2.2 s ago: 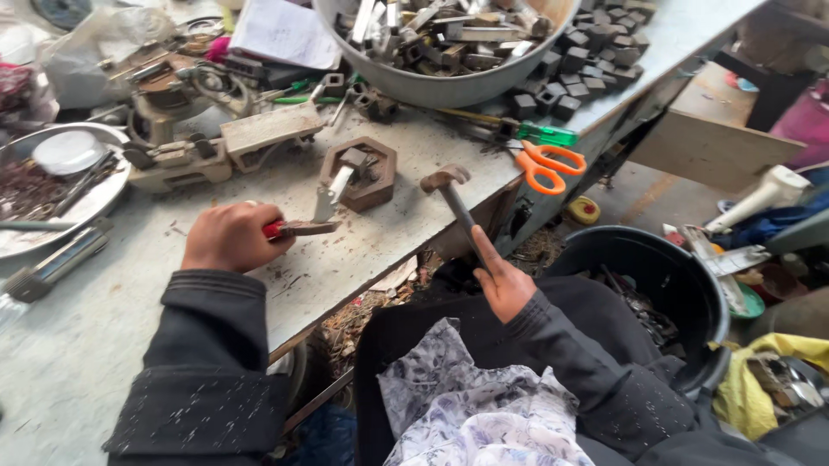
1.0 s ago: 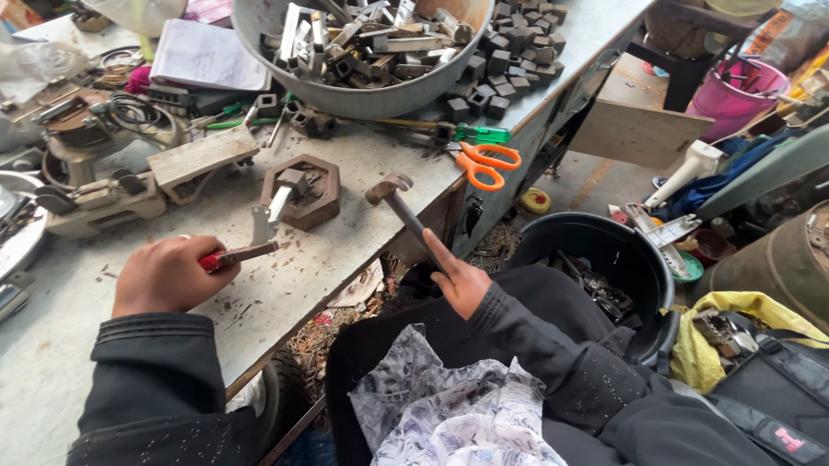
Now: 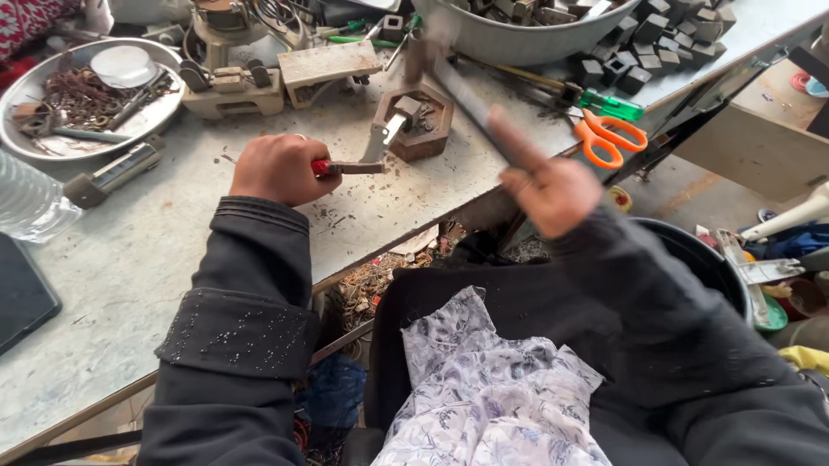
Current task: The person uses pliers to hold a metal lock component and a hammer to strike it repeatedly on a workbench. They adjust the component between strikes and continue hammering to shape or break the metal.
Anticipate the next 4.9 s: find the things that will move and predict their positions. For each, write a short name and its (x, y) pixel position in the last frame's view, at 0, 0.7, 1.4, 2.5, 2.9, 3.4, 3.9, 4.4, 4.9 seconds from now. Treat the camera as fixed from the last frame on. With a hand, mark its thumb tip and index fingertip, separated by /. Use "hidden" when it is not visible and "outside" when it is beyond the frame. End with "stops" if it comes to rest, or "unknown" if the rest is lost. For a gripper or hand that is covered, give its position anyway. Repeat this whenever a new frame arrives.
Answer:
hammer with metal handle: (460, 93) (481, 90) (484, 125) stops
red-handled pliers: (330, 168) (318, 149) (340, 193) (366, 228) (374, 233) (389, 251) (507, 325) (575, 333) (617, 354)
silver metal lock bar with plate: (389, 132) (372, 105) (413, 165) (428, 239) (434, 240) (443, 263) (578, 322) (644, 325) (703, 346)
small dark cube end cap: (408, 107) (392, 83) (443, 138) (452, 263) (466, 272) (484, 283) (673, 364) (709, 362) (750, 384)
left hand: (335, 173)/(316, 171) (332, 154)/(317, 150) (355, 201)/(345, 187) (393, 237)/(384, 220) (401, 231)/(386, 220) (412, 253)/(412, 237) (549, 326)/(540, 327) (603, 340)/(586, 338) (653, 368)/(639, 372)
right hand: (502, 175)/(498, 114) (519, 171)/(518, 116) (451, 190)/(462, 119) (435, 270)/(448, 268) (449, 257)/(463, 252) (472, 283)/(489, 276) (636, 377)/(643, 360) (680, 362)/(689, 349) (761, 403)/(778, 370)

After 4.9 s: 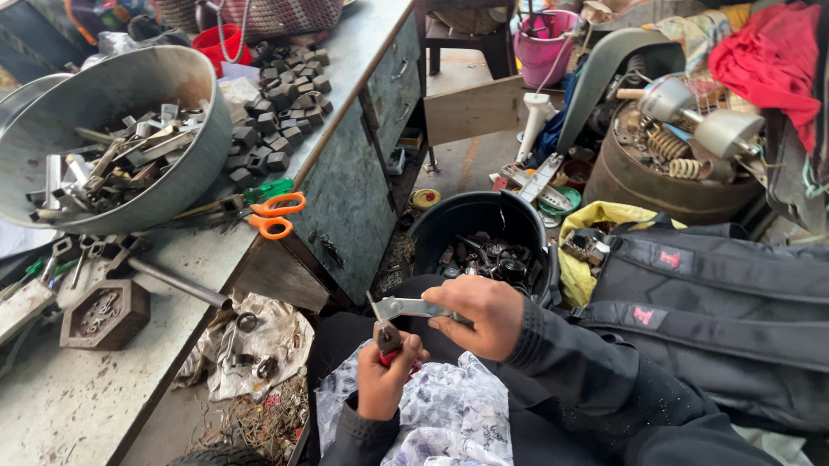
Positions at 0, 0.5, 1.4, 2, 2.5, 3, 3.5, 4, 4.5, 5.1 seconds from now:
red-handled pliers: (390, 352) (388, 355) (386, 353) (359, 394) (335, 393) (309, 394) (310, 386) (260, 403) (232, 419) (251, 430)
silver metal lock bar with plate: (411, 308) (408, 311) (401, 301) (395, 356) (368, 344) (339, 348) (335, 345) (288, 351) (255, 364) (235, 398)
small dark cube end cap: (433, 316) (457, 313) (446, 331) (440, 342) (412, 332) (384, 340) (381, 317) (379, 297) (335, 190) hidden
left hand: (416, 341)/(419, 349) (413, 344)/(416, 351) (398, 344)/(408, 365) (397, 388)/(392, 387) (357, 375)/(368, 388) (320, 375)/(319, 360) (309, 372)/(307, 331) (252, 392)/(274, 368) (231, 402)/(248, 382) (264, 416)/(249, 400)
right hand: (437, 327)/(428, 298) (428, 327)/(427, 304) (422, 320)/(415, 291) (438, 371)/(427, 369) (398, 352)/(387, 339) (367, 354)/(357, 338) (358, 359)/(334, 330) (382, 318)/(357, 286) (332, 206)/(324, 189) (254, 391)/(209, 390)

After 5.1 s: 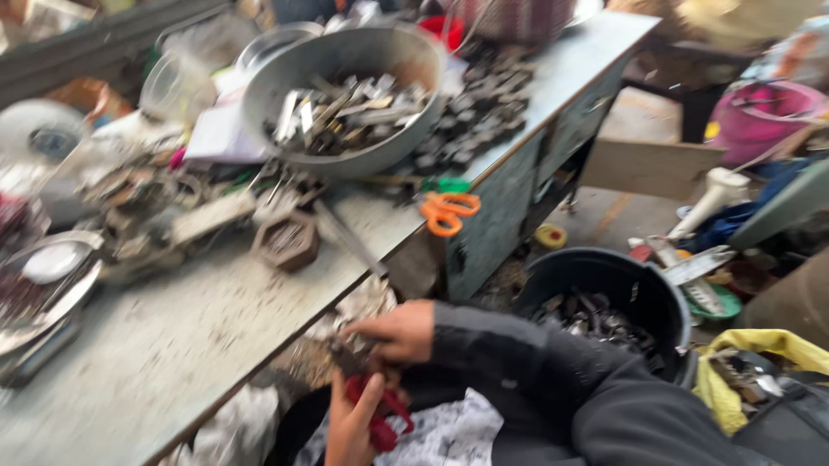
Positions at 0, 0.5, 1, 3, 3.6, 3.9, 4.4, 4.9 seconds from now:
red-handled pliers: (360, 379) (350, 390) (351, 390) (522, 309) (536, 338) (523, 332) (512, 337) (491, 344)
silver metal lock bar with dark end: (39, 352) (39, 352) (39, 352) hidden (403, 353) (405, 368) (409, 369) (409, 376)
left hand: (377, 374)/(368, 352) (355, 381)/(361, 366) (348, 376)/(352, 358) (189, 304)/(165, 296) (394, 357)/(394, 318) (401, 364)/(409, 323) (394, 368)/(403, 333) (392, 370)/(405, 341)
right hand: (380, 349)/(347, 325) (387, 145)/(395, 97) (375, 407)/(369, 384) (528, 326)/(524, 316) (536, 360)/(538, 338) (524, 359)/(527, 334) (518, 369)/(518, 341) (503, 375)/(504, 347)

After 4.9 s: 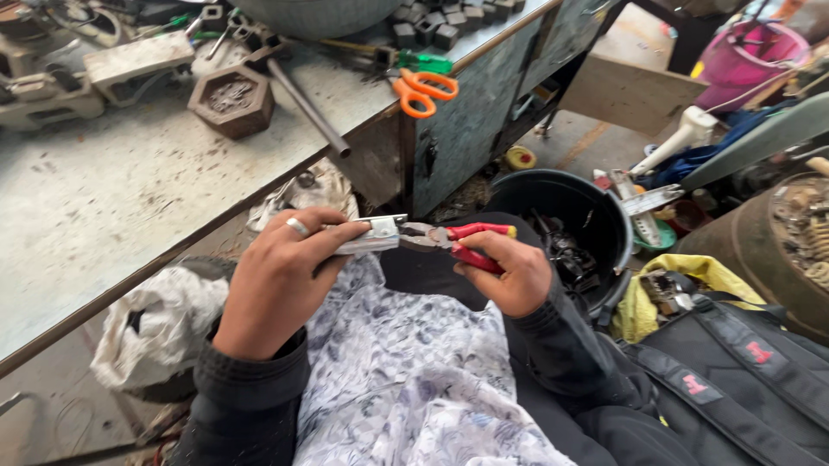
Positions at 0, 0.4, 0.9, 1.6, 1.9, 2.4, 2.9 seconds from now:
red-handled pliers: (453, 239) (461, 236) (463, 237) (447, 262) (425, 276) (418, 298) (460, 252)
silver metal lock bar with dark end: (360, 236) (361, 233) (363, 240) (360, 266) (361, 278) (359, 295) (467, 193)
left hand: (347, 255)/(362, 224) (349, 251)/(363, 222) (351, 257)/(366, 230) (346, 289)/(362, 253) (337, 304)/(361, 268) (344, 314)/(366, 273) (413, 307)/(362, 203)
right hand: (463, 270)/(466, 242) (471, 266)/(474, 239) (472, 269)/(475, 241) (456, 284)/(454, 262) (432, 298)/(424, 264) (407, 317)/(408, 279) (434, 259)/(436, 250)

